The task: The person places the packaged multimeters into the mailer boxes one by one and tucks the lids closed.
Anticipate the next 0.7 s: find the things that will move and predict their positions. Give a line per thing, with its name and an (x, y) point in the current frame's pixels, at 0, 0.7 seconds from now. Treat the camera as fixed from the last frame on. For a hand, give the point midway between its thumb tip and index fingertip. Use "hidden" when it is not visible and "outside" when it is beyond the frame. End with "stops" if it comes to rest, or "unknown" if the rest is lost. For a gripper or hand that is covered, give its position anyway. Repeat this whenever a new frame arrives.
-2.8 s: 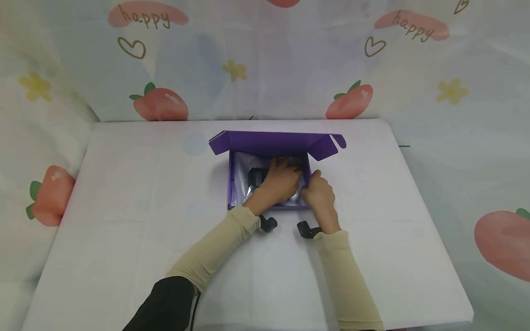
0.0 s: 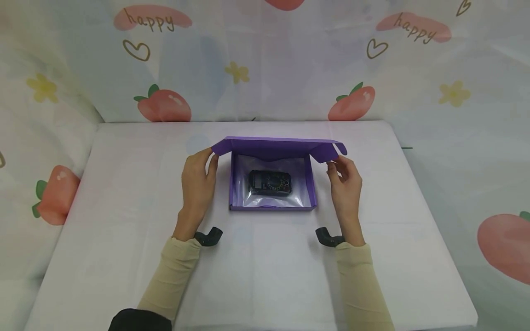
left hand: (225, 152) (235, 147)

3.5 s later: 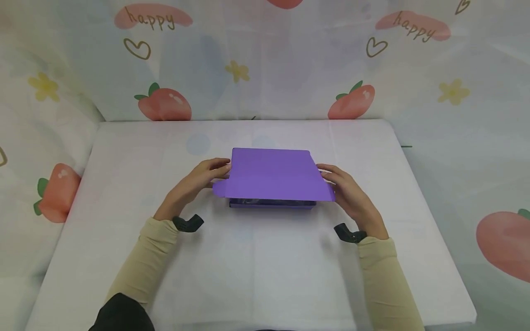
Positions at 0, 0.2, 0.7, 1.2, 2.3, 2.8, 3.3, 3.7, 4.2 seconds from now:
right hand: (327, 169) (326, 172) (325, 171) (321, 158) (320, 161) (320, 161) (320, 159) (322, 171) (322, 175)

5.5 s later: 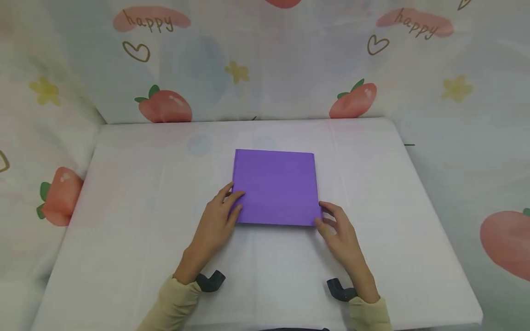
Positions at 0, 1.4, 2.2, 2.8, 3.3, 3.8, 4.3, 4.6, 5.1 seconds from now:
left hand: (252, 199) (249, 197) (242, 199) (242, 204) (242, 204) (242, 205) (242, 206) (242, 207) (241, 192)
right hand: (326, 211) (325, 214) (325, 213) (325, 206) (324, 207) (323, 208) (323, 207) (323, 207) (327, 196)

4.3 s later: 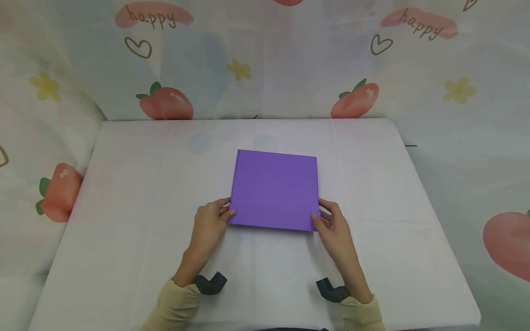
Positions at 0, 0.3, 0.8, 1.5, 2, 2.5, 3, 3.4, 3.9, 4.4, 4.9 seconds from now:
left hand: (243, 205) (243, 206) (242, 191) (244, 189) (244, 187) (244, 182) (244, 183) (246, 174) (247, 174) (246, 157) (252, 152)
right hand: (324, 207) (324, 207) (329, 196) (327, 190) (326, 189) (325, 187) (324, 187) (324, 180) (322, 180) (325, 168) (323, 159)

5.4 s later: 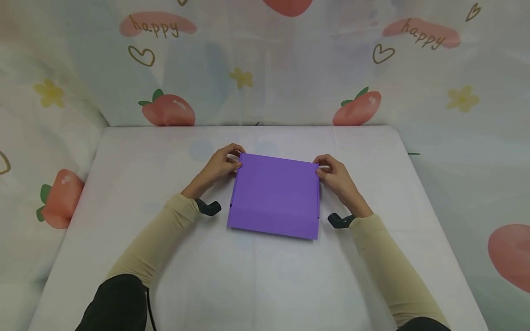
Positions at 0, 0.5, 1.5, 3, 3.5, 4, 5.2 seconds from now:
left hand: (253, 159) (253, 159) (248, 179) (251, 206) (252, 205) (251, 208) (254, 204)
right hand: (325, 167) (324, 166) (329, 179) (316, 214) (316, 213) (323, 209) (323, 204)

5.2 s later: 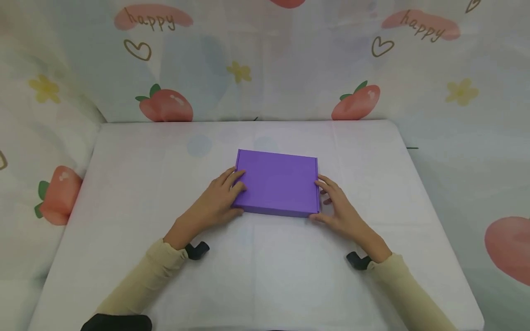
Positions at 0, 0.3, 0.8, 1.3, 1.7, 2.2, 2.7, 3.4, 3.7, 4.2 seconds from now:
left hand: (253, 199) (249, 186) (247, 187) (247, 187) (245, 168) (251, 149) (251, 150) (252, 152) (255, 163) (255, 190)
right hand: (322, 199) (325, 195) (325, 197) (323, 198) (326, 189) (325, 161) (322, 161) (318, 175) (319, 195) (322, 204)

